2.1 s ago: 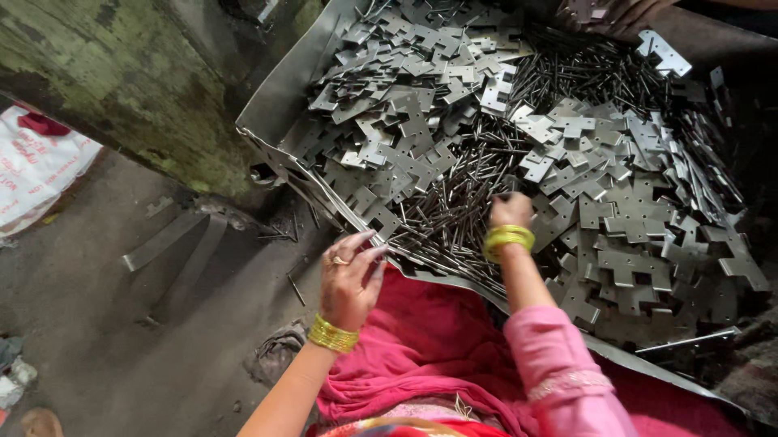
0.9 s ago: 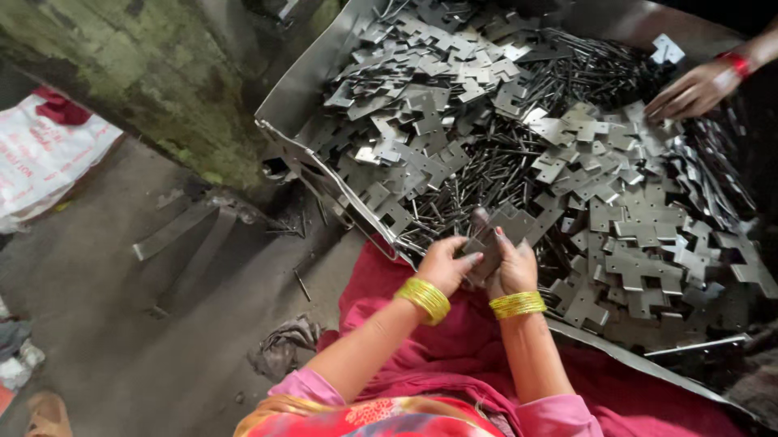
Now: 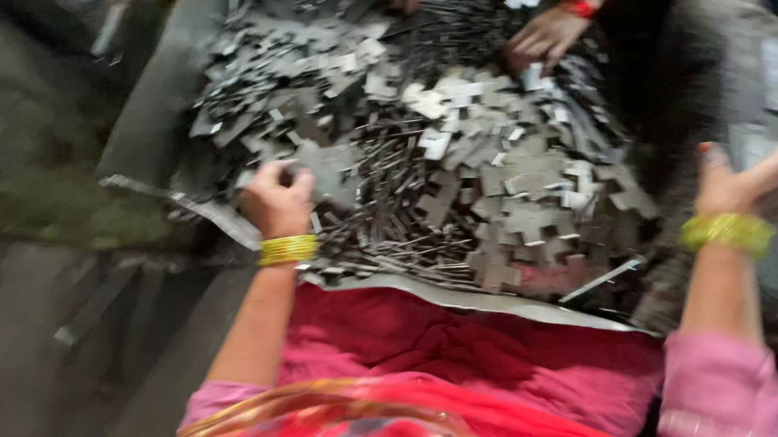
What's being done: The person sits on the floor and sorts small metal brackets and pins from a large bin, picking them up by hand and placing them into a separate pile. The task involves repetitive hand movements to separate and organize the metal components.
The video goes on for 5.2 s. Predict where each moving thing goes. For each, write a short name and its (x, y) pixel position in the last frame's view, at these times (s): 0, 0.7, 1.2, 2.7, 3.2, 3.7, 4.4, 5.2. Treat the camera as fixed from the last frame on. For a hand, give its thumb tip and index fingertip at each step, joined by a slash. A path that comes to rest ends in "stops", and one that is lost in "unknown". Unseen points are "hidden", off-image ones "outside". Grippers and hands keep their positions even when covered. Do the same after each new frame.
notched steel hinge plate: (323, 172) (400, 194) (514, 233) (777, 165) hidden hidden hidden hidden
notched steel hinge plate: hidden hidden hidden hidden (426, 217) (416, 203) (451, 241) (414, 241)
notched steel hinge plate: hidden hidden hidden hidden hidden hidden (408, 187) (407, 239)
left hand: (306, 172)/(296, 165) (328, 221)/(329, 215) (436, 200)/(427, 200) (350, 160)/(342, 146) (380, 262)/(381, 258) (381, 210)/(379, 204) (393, 189)/(385, 175) (387, 217)/(392, 204)
right hand: (699, 147)/(777, 130) (393, 191)/(405, 195) (515, 214)/(514, 200) (762, 190)/outside (415, 205)/(410, 186) (433, 217)/(434, 207) (458, 222)/(445, 216) (433, 246)/(433, 229)

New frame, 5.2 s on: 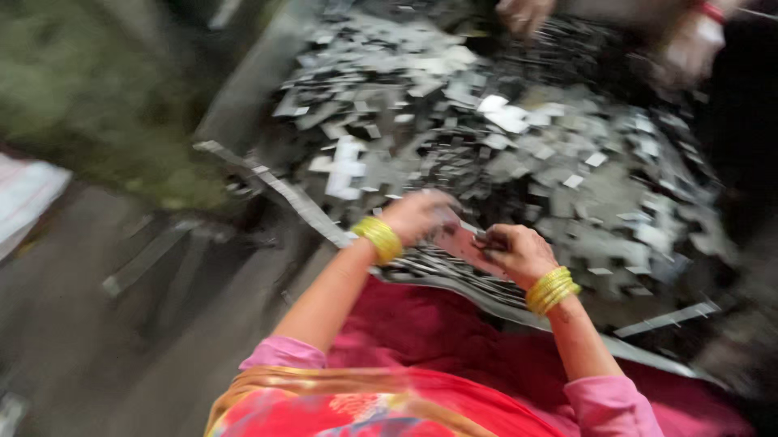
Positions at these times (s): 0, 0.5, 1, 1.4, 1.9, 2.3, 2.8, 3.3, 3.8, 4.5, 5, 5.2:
notched steel hinge plate: (468, 246) outside hidden hidden hidden hidden hidden hidden hidden hidden hidden hidden
notched steel hinge plate: (462, 243) outside hidden hidden hidden hidden hidden hidden hidden hidden hidden hidden
notched steel hinge plate: hidden (395, 164) (505, 231) (485, 200) (537, 265) (487, 253) (466, 258) outside hidden hidden hidden hidden
notched steel hinge plate: hidden hidden hidden hidden hidden hidden hidden hidden hidden (571, 240) (493, 200) (520, 219)
notched steel hinge plate: hidden hidden hidden hidden hidden hidden hidden hidden hidden hidden (372, 198) (370, 215)
left hand: (447, 218)/(452, 206) (392, 150)/(391, 141) (453, 272)/(443, 254) (432, 223)/(431, 219) (492, 162)/(489, 164) (465, 256)/(460, 249) (453, 246)/(459, 239) (434, 162)/(421, 155) (399, 218)/(400, 217) (517, 176)/(502, 160) (373, 203)/(366, 197) (372, 222)/(361, 210)
right hand: (487, 254)/(488, 238) outside (496, 215)/(486, 200) (495, 200)/(494, 194) (543, 246)/(538, 237) (507, 232)/(478, 229) (483, 268)/(485, 249) outside (486, 191)/(499, 201) (579, 223)/(571, 225) (504, 209)/(505, 211) (538, 225)/(538, 228)

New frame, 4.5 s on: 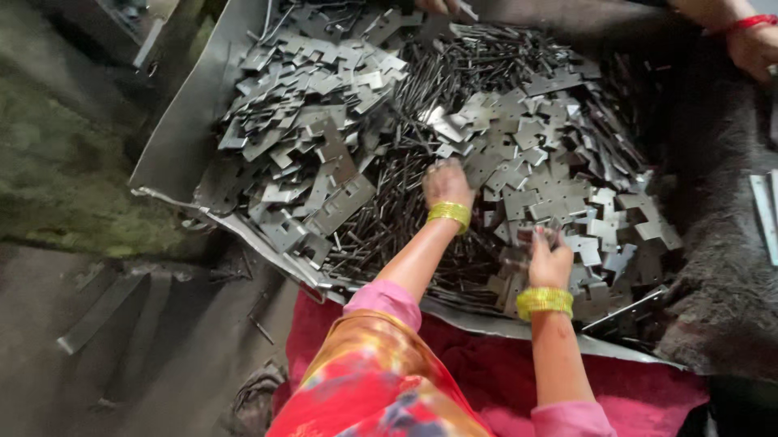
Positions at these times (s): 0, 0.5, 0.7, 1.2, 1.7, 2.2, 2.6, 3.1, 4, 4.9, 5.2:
notched steel hinge plate: (532, 240) (455, 212) (478, 234) (534, 234) (486, 256) (465, 275) outside outside outside stops
notched steel hinge plate: hidden (333, 222) (332, 240) (369, 209) (470, 247) (461, 261) outside outside hidden hidden hidden
notched steel hinge plate: hidden hidden hidden hidden hidden hidden (350, 193) (328, 229) (295, 253) (437, 252) (428, 260)
left hand: (474, 182)/(458, 169) (335, 227)/(327, 221) (335, 246)/(323, 235) (362, 222)/(353, 210) (466, 266)/(448, 255) (375, 212)/(368, 209) (346, 199)/(336, 194) (315, 233)/(308, 227) (285, 255)/(278, 250) (434, 239)/(416, 226) (754, 204)/(745, 203)
right hand: (538, 223)/(532, 225) (466, 216)/(468, 217) (499, 230)/(500, 232) (541, 203)/(538, 199) (484, 232)/(469, 229) (480, 269)/(484, 258) outside outside (760, 214)/outside outside outside

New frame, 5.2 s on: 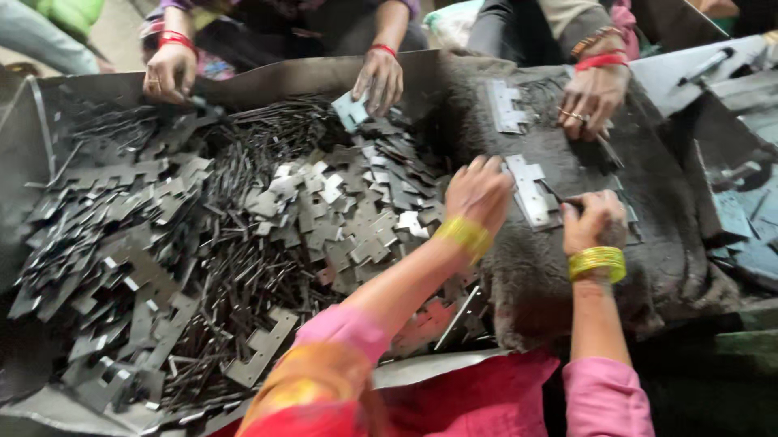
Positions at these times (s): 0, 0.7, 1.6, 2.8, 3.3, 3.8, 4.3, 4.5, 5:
notched steel hinge plate: (531, 191) (528, 204) (534, 206) hidden hidden hidden hidden hidden hidden
notched steel hinge plate: (263, 347) (263, 347) (263, 347) (263, 347) (261, 351) (323, 319) (290, 275) (347, 309) (375, 334)
left hand: (508, 189)/(503, 190) (514, 175)/(505, 159) (530, 163)/(526, 156) (436, 380)/(440, 368) outside (196, 386)/(196, 378) (216, 363)/(217, 360) (293, 271)/(290, 272) (283, 293)/(278, 293)
right hand: (563, 208)/(570, 203) (559, 209)/(566, 210) (586, 208)/(584, 202) unknown

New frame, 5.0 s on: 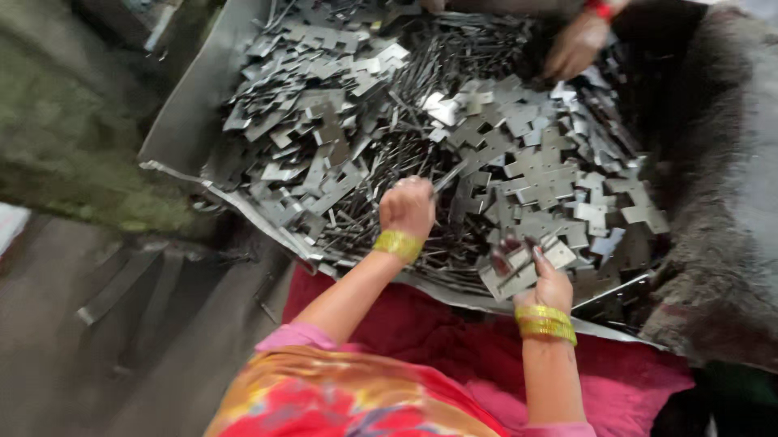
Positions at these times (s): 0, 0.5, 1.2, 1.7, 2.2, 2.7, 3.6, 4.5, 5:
notched steel hinge plate: (526, 267) (465, 243) (413, 253) (649, 235) hidden hidden hidden hidden hidden
notched steel hinge plate: (446, 180) (419, 219) (419, 219) (419, 219) (419, 219) (419, 219) hidden hidden hidden
notched steel hinge plate: hidden hidden hidden hidden (433, 215) (460, 231) (502, 255) (448, 252) outside
left hand: (431, 198)/(425, 196) (447, 267)/(460, 249) (410, 252)/(415, 239) (336, 183)/(331, 178) (427, 217)/(418, 197) (341, 244)/(336, 235) (428, 195)/(425, 196) (370, 190)/(366, 185) (320, 195)/(314, 184)
right hand: (537, 248)/(530, 239) (499, 224)/(466, 218) (445, 248)/(459, 219) (642, 257)/(661, 250) (632, 234)/(632, 231) (462, 222)/(465, 222) (506, 233)/(502, 225) (467, 253)/(466, 243) (730, 212)/outside

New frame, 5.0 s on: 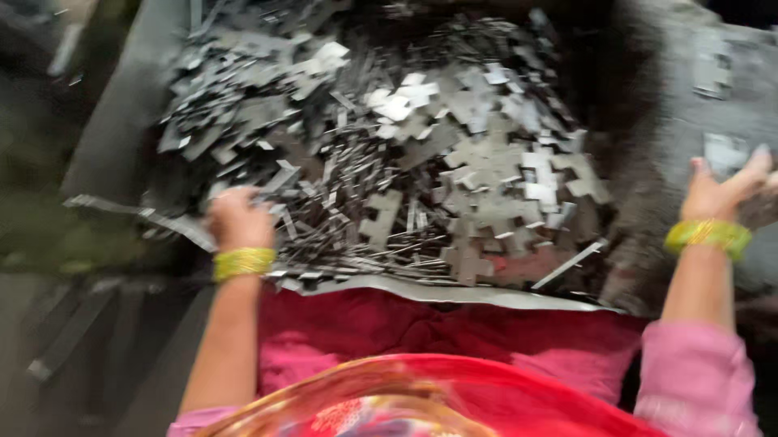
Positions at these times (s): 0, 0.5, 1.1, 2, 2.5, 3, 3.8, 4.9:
notched steel hinge plate: (275, 186) (427, 197) (514, 207) (389, 230) (659, 164) hidden hidden hidden
notched steel hinge plate: (381, 220) (381, 220) (381, 220) (381, 236) (648, 168) hidden hidden hidden
notched steel hinge plate: hidden (297, 162) (297, 162) (297, 162) (300, 151) (427, 272) (513, 211) (380, 226)
left hand: (272, 207)/(265, 196) (304, 260)/(288, 236) (385, 232)/(375, 227) (381, 245)/(379, 235) (304, 159)/(293, 164) (419, 262)/(417, 255) (419, 167)/(406, 159) (366, 249)/(363, 237)
right hand: (665, 174)/(726, 152) (412, 210)/(416, 214) (496, 213)/(510, 209) (396, 213)/(412, 187) (657, 187)/(688, 185) (438, 233)/(424, 234) (498, 216)/(512, 207) (397, 208)/(394, 204)

